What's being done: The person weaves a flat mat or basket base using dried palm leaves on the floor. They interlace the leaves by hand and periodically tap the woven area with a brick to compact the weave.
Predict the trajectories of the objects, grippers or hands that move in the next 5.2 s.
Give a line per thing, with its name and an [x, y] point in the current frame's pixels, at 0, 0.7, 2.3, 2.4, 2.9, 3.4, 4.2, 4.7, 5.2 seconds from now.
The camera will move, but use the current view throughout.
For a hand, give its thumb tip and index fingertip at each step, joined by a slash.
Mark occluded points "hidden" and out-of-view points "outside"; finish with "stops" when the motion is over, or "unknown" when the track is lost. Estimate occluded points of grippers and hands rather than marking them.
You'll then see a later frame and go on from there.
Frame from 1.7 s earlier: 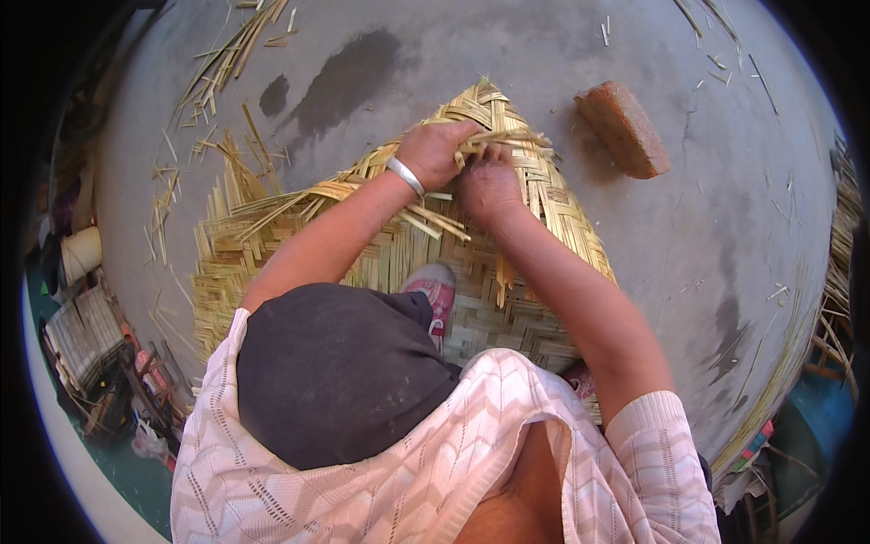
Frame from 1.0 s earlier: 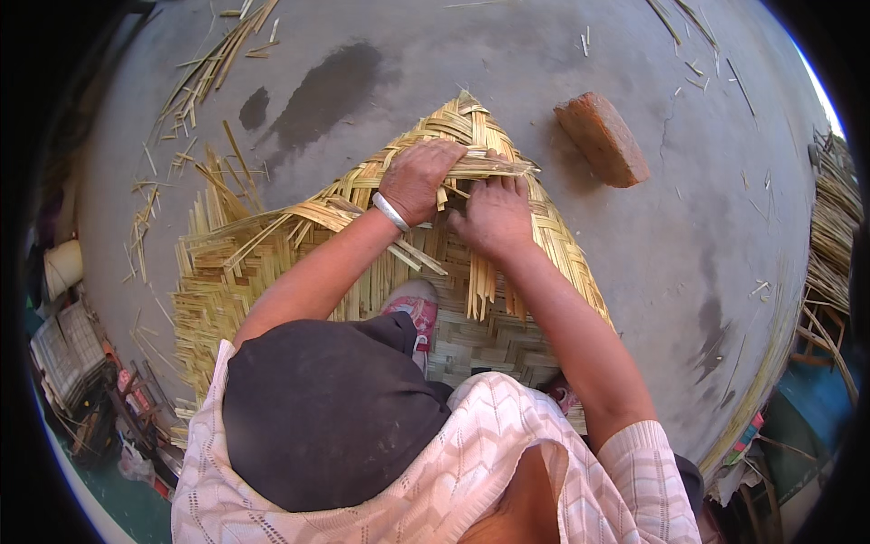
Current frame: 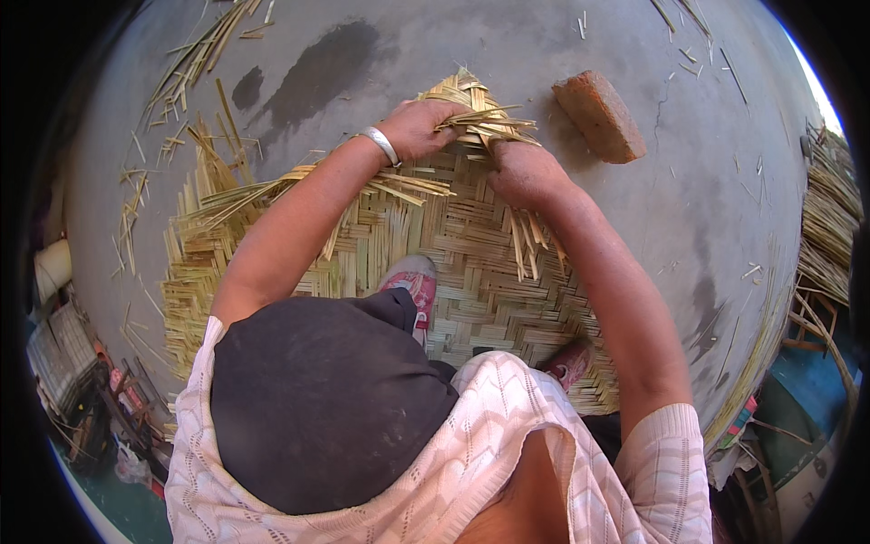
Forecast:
left hand: [458, 134]/[473, 115] [445, 134]/[464, 121] [448, 127]/[455, 118] [447, 125]/[455, 117] [457, 135]/[455, 124] [456, 132]/[454, 126] [465, 137]/[454, 132] [466, 131]/[458, 125] [457, 125]/[452, 121]
right hand: [501, 175]/[496, 164] [504, 167]/[501, 157] [497, 170]/[489, 148] [497, 168]/[484, 136] [499, 165]/[489, 147] [500, 163]/[495, 153] [506, 163]/[501, 152] [506, 168]/[498, 149] [482, 192]/[479, 144]

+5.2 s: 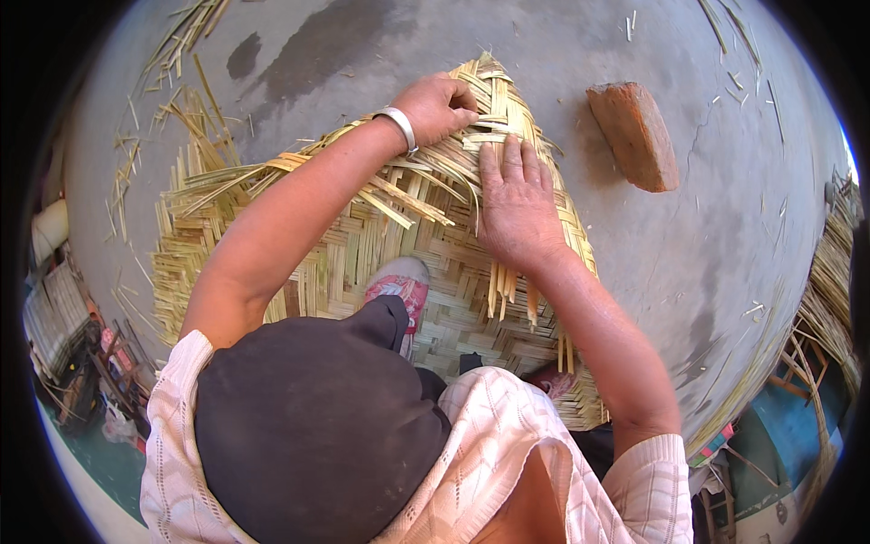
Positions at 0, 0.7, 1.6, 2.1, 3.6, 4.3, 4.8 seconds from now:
left hand: [472, 117]/[468, 111] [468, 117]/[467, 111] [456, 81]/[454, 79] [453, 85]/[454, 85] [460, 114]/[471, 97] [481, 124]/[474, 96] [484, 103]/[473, 89]
right hand: [490, 198]/[495, 143] [463, 211]/[482, 146] [492, 115]/[486, 105] [480, 116]/[485, 105] [469, 151]/[484, 115] [478, 215]/[501, 170] [459, 238]/[503, 174]

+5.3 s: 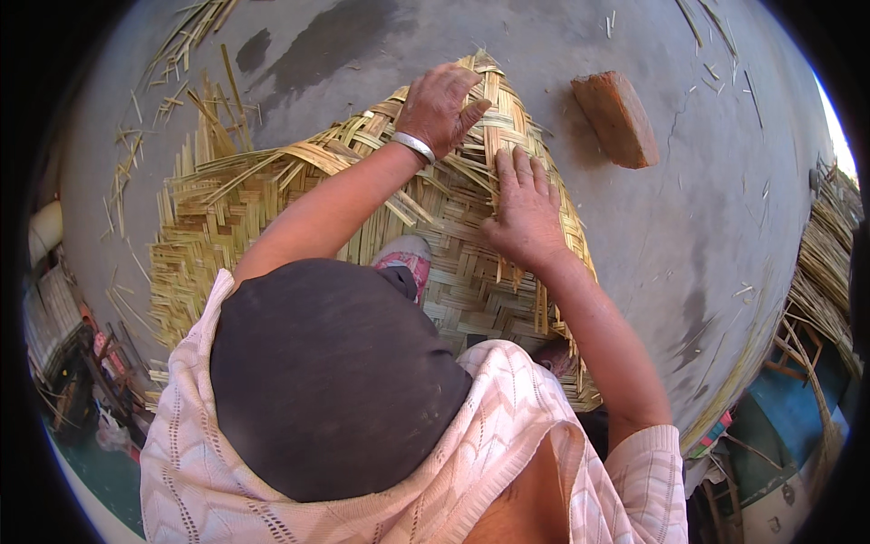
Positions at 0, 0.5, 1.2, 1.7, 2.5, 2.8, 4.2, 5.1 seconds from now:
woven palm leaf mat: [431, 216] [429, 214] [437, 211] [433, 212] [438, 229] stops
red brick: [614, 120] [614, 120] [614, 120] [614, 120] [614, 120] [614, 120] outside [493, 62]
left hand: [491, 106]/[477, 78] [488, 110]/[476, 83] [478, 112]/[472, 87] [468, 110]/[470, 88] [488, 213]/[525, 198] [490, 217]/[526, 196] stops
right hand: [496, 221]/[506, 152] [471, 226]/[498, 159] [470, 228]/[495, 169] [461, 239]/[477, 183] [484, 223]/[499, 182] [559, 199]/[555, 176] [499, 13]/outside [493, 81]/[510, 23]

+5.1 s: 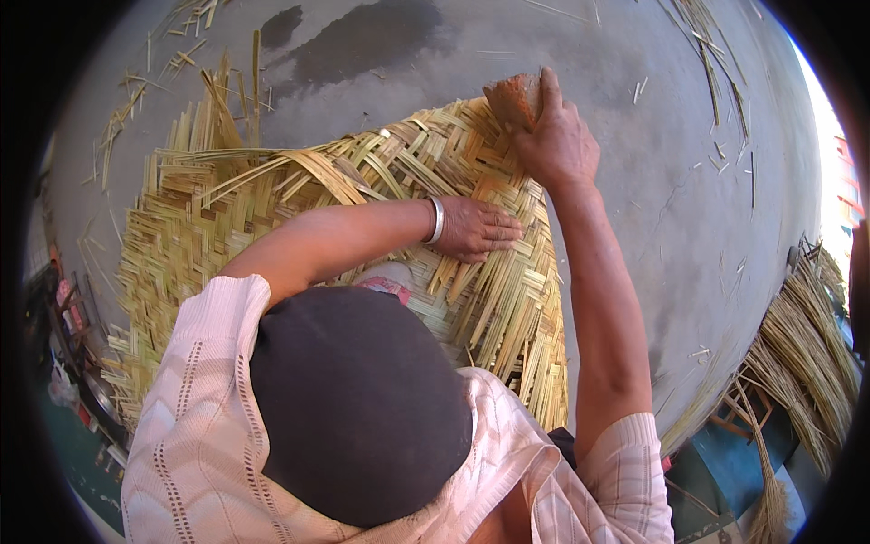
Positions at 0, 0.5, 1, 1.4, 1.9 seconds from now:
woven palm leaf mat: [424, 258] [424, 259] [425, 258] [412, 261] [393, 283]
red brick: [519, 106] [520, 155] [522, 167] [517, 173] [512, 159]
left hand: [482, 255]/[509, 244] [479, 258]/[510, 244] [469, 247]/[499, 236] [438, 250]/[467, 230] [447, 268]/[491, 223]
right hand: [515, 127]/[549, 73] [526, 176]/[547, 117] [529, 198]/[554, 148] [523, 211]/[551, 162] [521, 191]/[547, 146]

